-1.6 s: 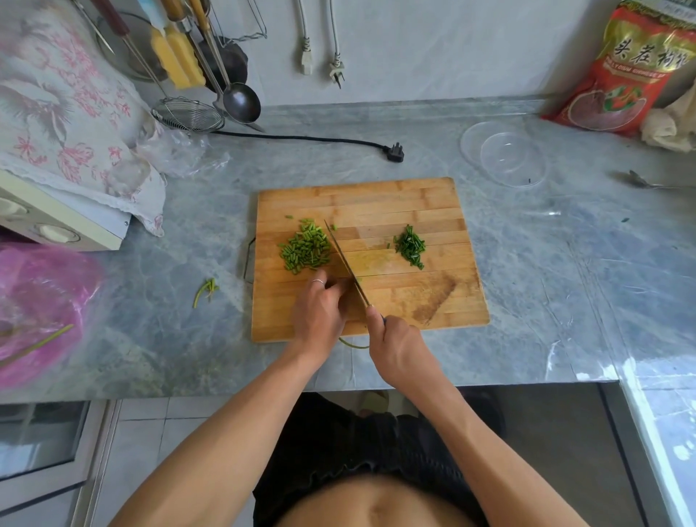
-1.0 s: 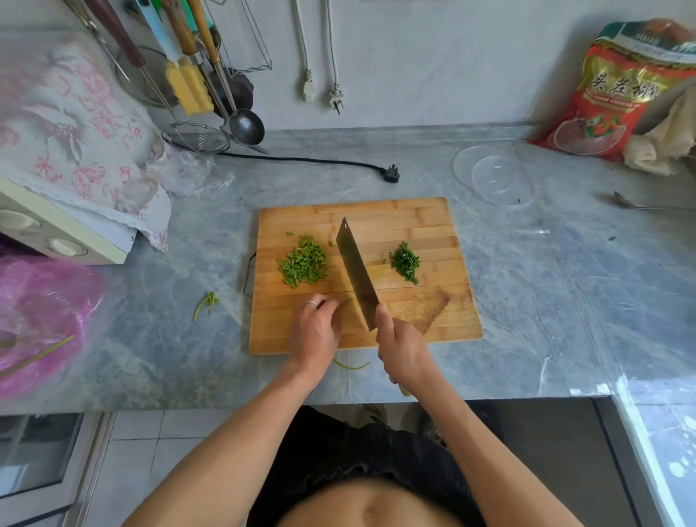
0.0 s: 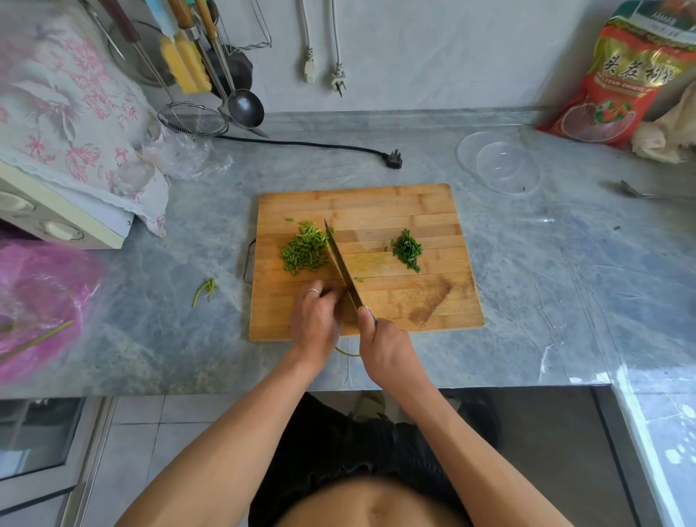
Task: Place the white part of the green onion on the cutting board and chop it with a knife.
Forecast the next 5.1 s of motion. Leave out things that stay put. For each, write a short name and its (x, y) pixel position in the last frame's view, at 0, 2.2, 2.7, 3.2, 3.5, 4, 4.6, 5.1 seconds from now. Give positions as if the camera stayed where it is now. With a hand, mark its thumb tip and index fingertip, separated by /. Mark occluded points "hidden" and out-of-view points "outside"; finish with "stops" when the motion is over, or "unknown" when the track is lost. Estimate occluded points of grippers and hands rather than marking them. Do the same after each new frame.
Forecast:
cleaver with blue handle: (346, 276) (347, 269) (344, 265) (353, 269) (353, 268) (341, 268) (341, 260) (351, 260)
long thin green onion stalk: (340, 350) (337, 343) (340, 344) (340, 345) (334, 346) (333, 339) (331, 341) (338, 287)
left hand: (340, 303)/(346, 293) (339, 284)/(342, 286) (347, 284)/(346, 294) (340, 299)/(348, 290) (333, 302)/(340, 291) (334, 289)/(340, 291) (343, 287)/(347, 293) (333, 294)/(339, 287)
right hand: (362, 304)/(358, 334) (361, 302)/(372, 341) (378, 289)/(352, 322) (366, 290)/(364, 321) (368, 287)/(366, 325) (384, 306)/(360, 314) (369, 286)/(351, 304) (366, 283)/(368, 326)

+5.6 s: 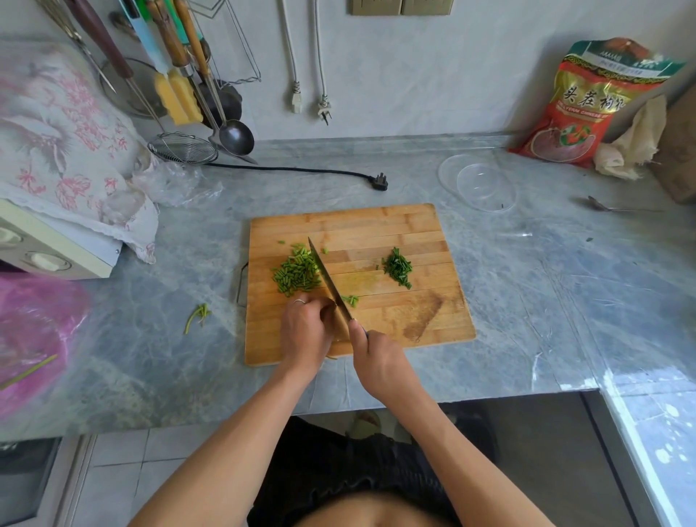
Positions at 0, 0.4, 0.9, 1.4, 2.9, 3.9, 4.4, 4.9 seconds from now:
cleaver with blue handle: (332, 287) (332, 288) (344, 280) (344, 290) (332, 262) (329, 277) (336, 266) (345, 271)
right hand: (362, 308)/(351, 336) (343, 320)/(353, 350) (360, 297)/(358, 340) (361, 315)/(370, 358) (340, 292)/(339, 319) (363, 325)/(350, 323) (343, 294)/(338, 312) (358, 294)/(355, 339)

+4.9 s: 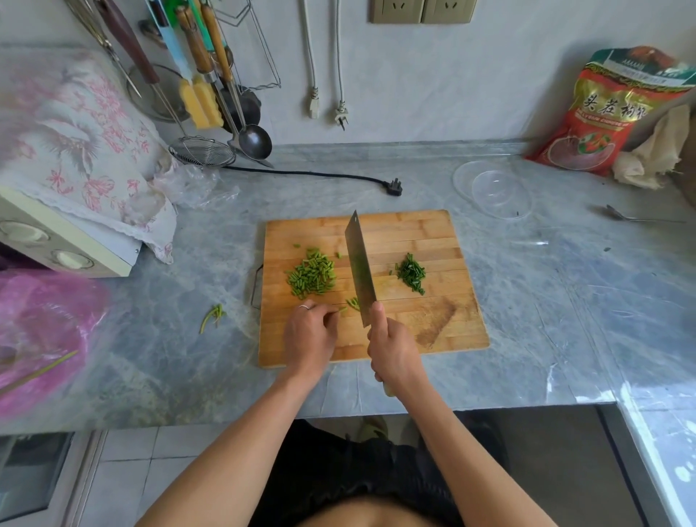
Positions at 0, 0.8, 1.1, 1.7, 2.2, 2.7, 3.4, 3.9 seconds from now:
cleaver with blue handle: (362, 276) (347, 273) (347, 261) (345, 275) (342, 268) (344, 258) (347, 270) (361, 267)
long thin green onion stalk: (338, 310) hidden hidden hidden hidden hidden (342, 307) (324, 316)
left hand: (336, 313)/(337, 309) (342, 306)/(345, 316) (335, 312)/(343, 315) (335, 308)/(345, 311) (340, 305)/(343, 314) (331, 315)/(343, 313) (329, 308)/(338, 306) (327, 305)/(329, 295)
right hand: (375, 300)/(370, 344) (352, 303)/(347, 332) (355, 286)/(343, 320) (359, 308)/(357, 348) (345, 308)/(343, 328) (355, 287)/(352, 328) (361, 299)/(361, 340) (381, 292)/(378, 333)

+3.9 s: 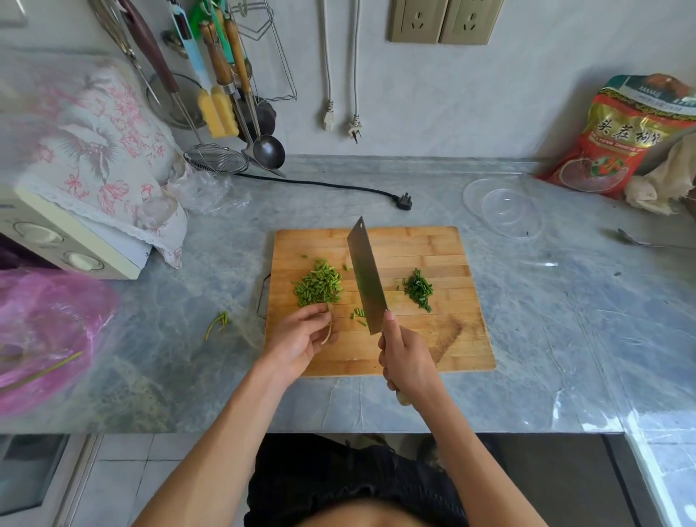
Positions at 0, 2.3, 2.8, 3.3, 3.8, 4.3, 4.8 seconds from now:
cleaver with blue handle: (369, 283) hidden (273, 305) (266, 298) (262, 287) (245, 291) (336, 292)
long thin green onion stalk: (328, 329) (280, 329) (281, 328) (278, 329) (244, 330) (210, 332) (210, 332)
left hand: (332, 318)/(334, 308) (270, 337)/(283, 328) (274, 334)/(277, 335) (275, 330)/(278, 336) (256, 323)/(259, 324) (180, 329)/(203, 313) (287, 327)/(290, 303)

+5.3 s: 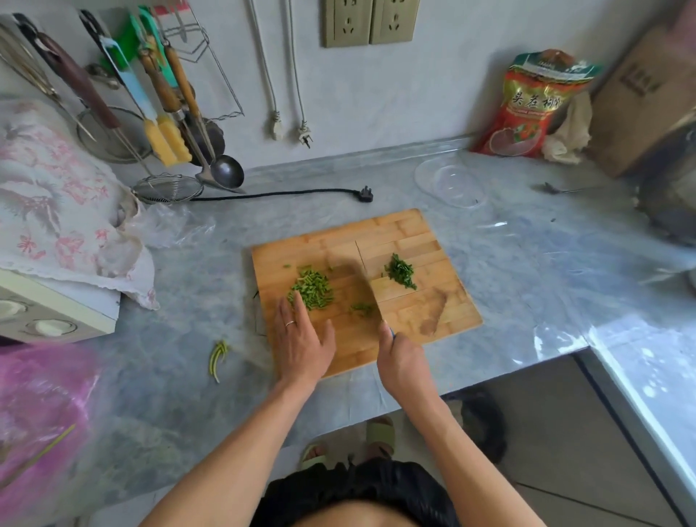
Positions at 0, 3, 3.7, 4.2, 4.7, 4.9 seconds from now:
cleaver with blue handle: (372, 290) (339, 262) (346, 256) (340, 260) (388, 268) (393, 262)
pile of light green chopped onion segments: (311, 289) (329, 282) stops
left hand: (328, 321)/(292, 294) (338, 289)/(302, 268) (303, 303)/(305, 282) (301, 305)/(304, 290) (369, 293)/(370, 280) (368, 297)/(369, 285)
right hand: (383, 325)/(387, 354) (366, 276)/(378, 303) (372, 268)/(383, 300) (366, 282)/(389, 302) (415, 275)/(415, 310) (418, 271)/(413, 305)

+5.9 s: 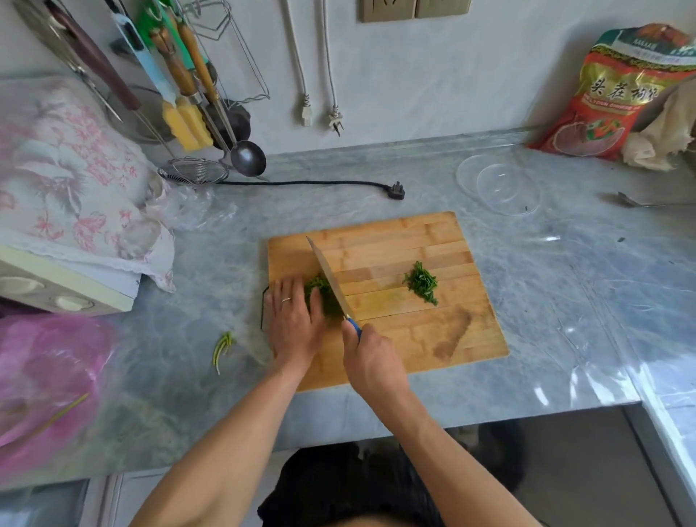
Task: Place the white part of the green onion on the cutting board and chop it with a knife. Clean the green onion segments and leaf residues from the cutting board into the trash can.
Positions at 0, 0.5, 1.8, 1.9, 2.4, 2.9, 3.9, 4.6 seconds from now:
cleaver with blue handle: (333, 285) (354, 293) (514, 257) (514, 258) (505, 268) stops
long thin green onion stalk: (216, 353) (216, 353) (216, 353) (216, 353) (216, 353) (216, 353) hidden (184, 371)
pile of light green chopped onion segments: (321, 293) (325, 307) (319, 298) stops
small bunch of green onion scraps: (223, 346) (223, 346) (223, 346) (223, 346) (223, 346) (223, 346) (220, 338) (184, 371)
left hand: (311, 289)/(299, 285) (350, 322)/(337, 278) (474, 286)/(479, 291) (482, 283)/(487, 290) (420, 287)/(428, 285) (234, 376)/(234, 368) (217, 348)/(223, 346) (180, 367)/(182, 355)
right hand: (346, 320)/(358, 344) (361, 326)/(366, 360) (519, 304)/(528, 304) (520, 303)/(528, 302) (483, 292)/(487, 292) (289, 335)/(294, 330) (266, 351)/(273, 351) (222, 360)/(204, 354)

